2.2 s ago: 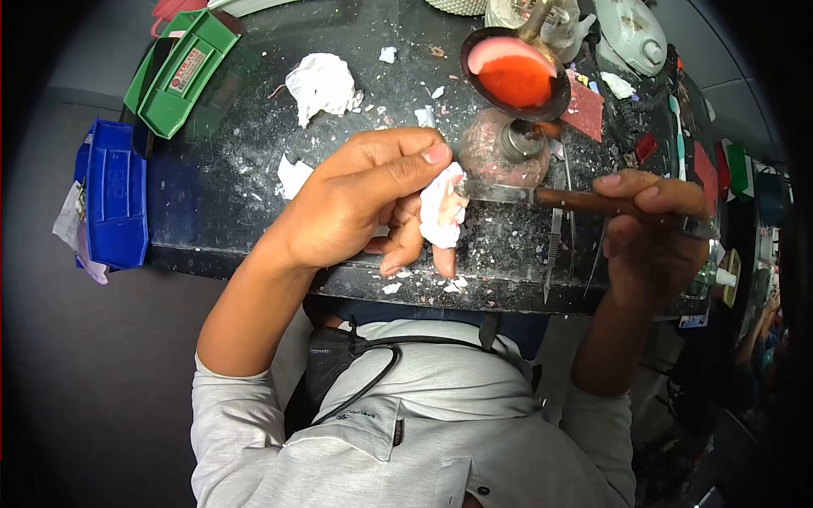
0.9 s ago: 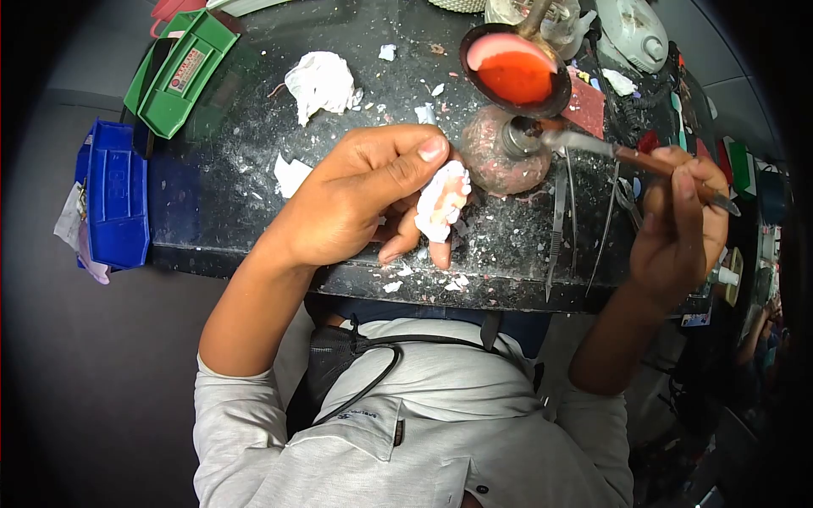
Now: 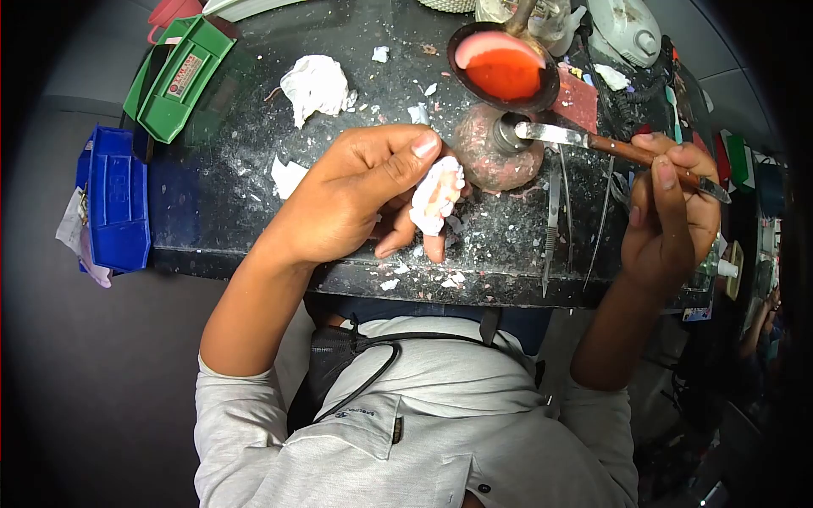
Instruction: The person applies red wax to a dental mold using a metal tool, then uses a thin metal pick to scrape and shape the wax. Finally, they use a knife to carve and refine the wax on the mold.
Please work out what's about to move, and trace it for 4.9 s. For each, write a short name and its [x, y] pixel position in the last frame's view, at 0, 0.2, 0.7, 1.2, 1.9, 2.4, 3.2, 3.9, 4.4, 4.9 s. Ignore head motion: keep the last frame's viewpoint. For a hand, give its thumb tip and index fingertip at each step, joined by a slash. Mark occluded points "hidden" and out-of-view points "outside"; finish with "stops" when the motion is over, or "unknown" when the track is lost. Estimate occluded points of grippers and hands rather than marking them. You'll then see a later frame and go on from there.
wooden-handled wax knife: [625, 151] [607, 183] [585, 186] [587, 187] [585, 189] [617, 157] [574, 186] [577, 189] [580, 196] [583, 181]
right hand: [666, 166]/[673, 143] [655, 198]/[668, 170] [615, 202]/[644, 175] [613, 202]/[649, 176] [610, 201]/[647, 179] [659, 173]/[669, 150] [600, 199]/[624, 170] [604, 200]/[628, 174] [606, 204]/[628, 176] [606, 194]/[630, 167]

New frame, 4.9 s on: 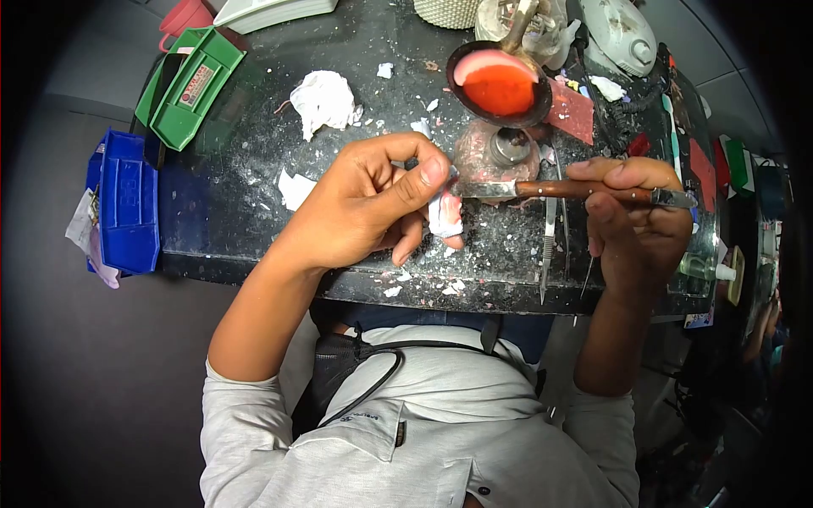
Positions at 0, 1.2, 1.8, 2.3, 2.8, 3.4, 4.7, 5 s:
white dental mold with pink wax: [446, 212] [347, 137] [343, 107] [347, 201] [393, 274] [420, 248] [430, 277] [432, 284]
wooden-handled wax knife: [572, 189] hidden [581, 228] stops
slim metal carving knife: [549, 236] [549, 236] [549, 236] [566, 256] [604, 313] [680, 308] [521, 365] [537, 354]
round wax-covered spirit lamp: [497, 156] [493, 164] [459, 166] stops
left hand: [440, 156]/[452, 184] [310, 111]/[377, 104] [293, 107]/[355, 75] [297, 220]/[346, 165] [350, 280]/[395, 231] [400, 260]/[426, 209] [439, 305]/[451, 238] [414, 290]/[449, 235]
right hand: [596, 201]/[618, 175] [506, 215]/[548, 159] [579, 250]/[597, 227] [567, 296]/[576, 280] [624, 324]/[627, 321] [647, 306]/[656, 289] [490, 347]/[502, 326] [498, 336]/[507, 313]

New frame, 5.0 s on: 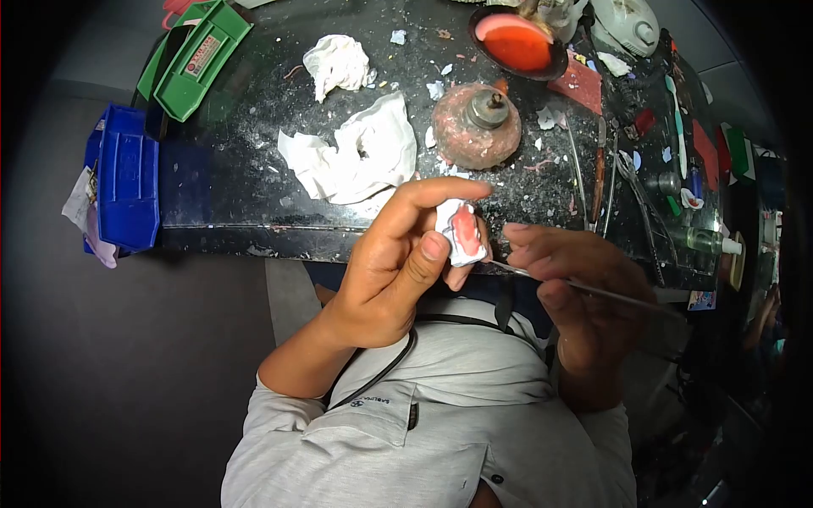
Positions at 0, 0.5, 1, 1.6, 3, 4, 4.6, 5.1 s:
white dental mold with pink wax: [461, 231] [464, 240] [468, 247] [471, 252] [469, 235] [473, 257] stops
slim metal carving knife: [584, 288] [577, 283] [579, 281] [577, 281] [579, 280] [522, 273] [578, 295] [571, 296]
left hand: [444, 235]/[476, 183] [461, 250]/[484, 186] [459, 249]/[486, 206] [449, 236]/[498, 221] [467, 235]/[485, 191] [453, 234]/[510, 204] [458, 241]/[510, 215] [458, 239]/[507, 217]
right hand: [531, 285]/[541, 258] [515, 276]/[517, 259] [518, 277]/[519, 263] [519, 281]/[518, 266] [524, 269]/[517, 255] [564, 292]/[554, 262] [521, 298]/[520, 280] [525, 307]/[523, 284]

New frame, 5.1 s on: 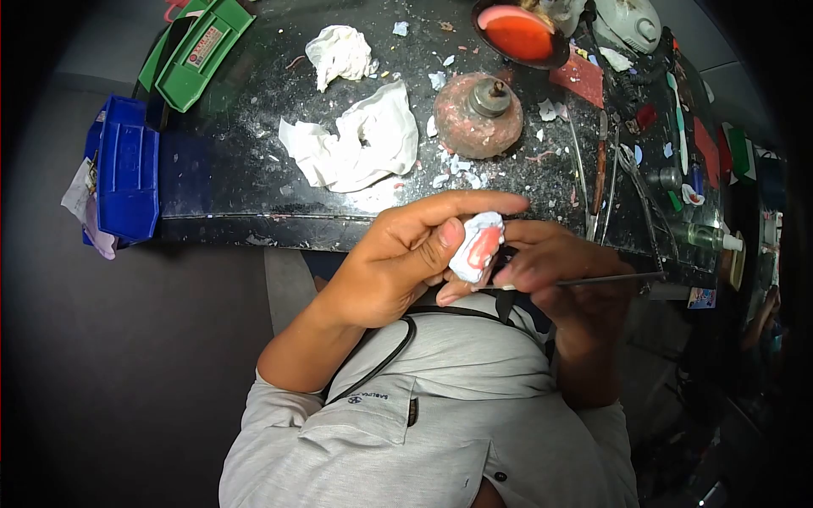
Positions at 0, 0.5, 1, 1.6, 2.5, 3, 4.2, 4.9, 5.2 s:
white dental mold with pink wax: [476, 246] [470, 241] [468, 243] [477, 241] [477, 243] [476, 239] [475, 240] [479, 237] [467, 228]
slim metal carving knife: [574, 282] [605, 262] [559, 313] [566, 316] [564, 319] [558, 332] [560, 321] [553, 324] [617, 244]
left hand: [460, 224]/[508, 205] [453, 212]/[498, 195] [440, 207]/[506, 223] [463, 269]/[503, 196] [467, 279]/[505, 198] [474, 286]/[504, 191] [453, 272]/[501, 195] [458, 257]/[506, 190] [479, 270]/[481, 176]
right hand: [527, 295]/[525, 271] [623, 273]/[590, 252] [509, 282]/[512, 260] [509, 283]/[522, 262] [506, 287]/[510, 272] [501, 287]/[500, 273] [506, 298]/[508, 283] [509, 290]/[505, 282] [605, 246]/[599, 224]

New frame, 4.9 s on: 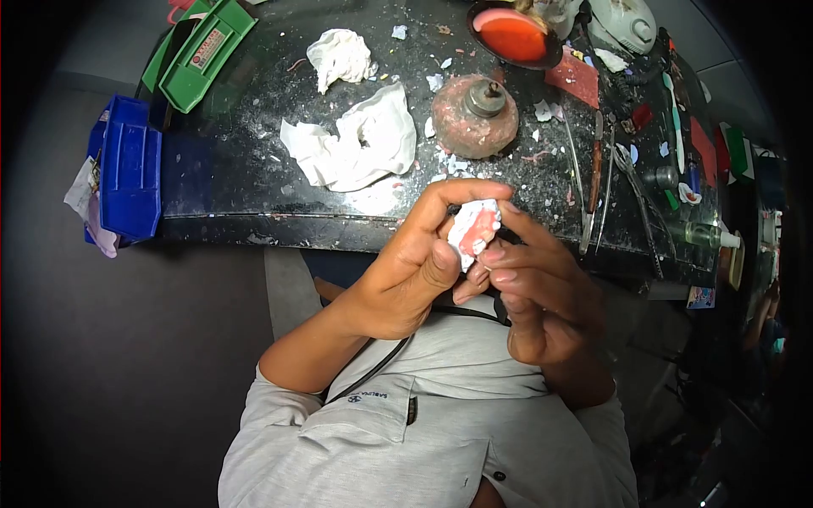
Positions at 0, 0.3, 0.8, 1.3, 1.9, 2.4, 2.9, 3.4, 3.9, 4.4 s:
white dental mold with pink wax: [474, 232] [463, 223] [468, 219] [479, 246] [477, 250] [473, 248] [470, 246] [468, 239] [466, 248] [466, 249]
slim metal carving knife: [549, 317] [611, 238] [663, 222] [552, 327] [552, 329] [566, 328] [573, 327] [580, 301] [538, 334] [538, 334]
left hand: [452, 249]/[501, 187] [474, 262]/[476, 175] [464, 242]/[459, 181] [474, 273]/[472, 221] [473, 280]/[475, 229] [467, 279]/[446, 231] [458, 274]/[451, 224] [466, 270]/[448, 222] [475, 272]/[448, 237] [471, 283]/[447, 244]
right hand: [504, 284]/[500, 277] [599, 240]/[593, 219] [640, 199]/[636, 193] [499, 286]/[516, 268] [500, 287]/[515, 267] [511, 286]/[524, 270] [527, 268]/[527, 255] [557, 246]/[568, 224] [485, 289]/[495, 269] [497, 280]/[493, 264]

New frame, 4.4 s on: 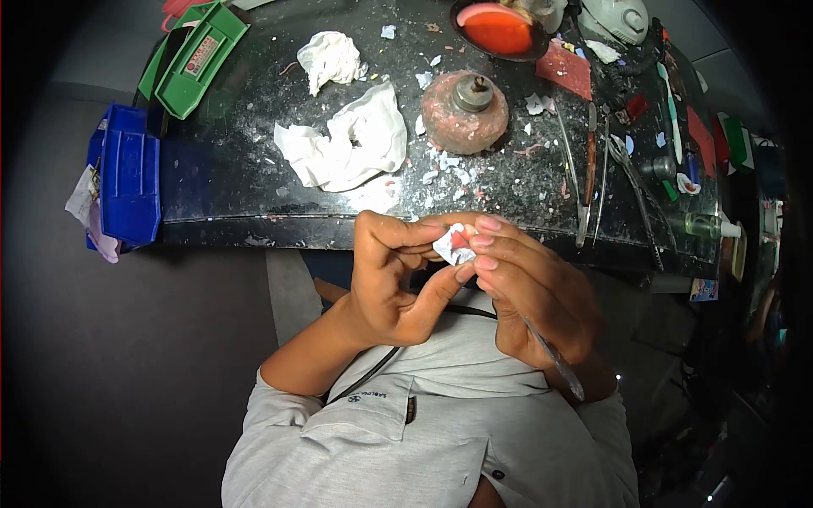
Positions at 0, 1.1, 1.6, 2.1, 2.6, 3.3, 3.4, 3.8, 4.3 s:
white dental mold with pink wax: [456, 244] [468, 257] [476, 251] [460, 245] [467, 250] [465, 266] [465, 268] [465, 271] [453, 258]
slim metal carving knife: [531, 328] [558, 296] [565, 305] [535, 328] [541, 316] [571, 290] [569, 297] [568, 294] [559, 293]
left hand: [463, 278]/[436, 239] [445, 264]/[450, 214] [465, 276]/[449, 227] [461, 281]/[439, 228] [457, 275]/[446, 225] [439, 261]/[466, 220] [438, 261]/[470, 225] [439, 258]/[475, 227] [430, 232]/[475, 222]
right hand: [489, 274]/[483, 258] [513, 259]/[512, 246] [525, 262]/[531, 242] [477, 281]/[484, 260] [488, 271]/[493, 255] [528, 261]/[527, 243] [526, 270]/[524, 255] [521, 258]/[520, 247] [511, 273]/[513, 253]

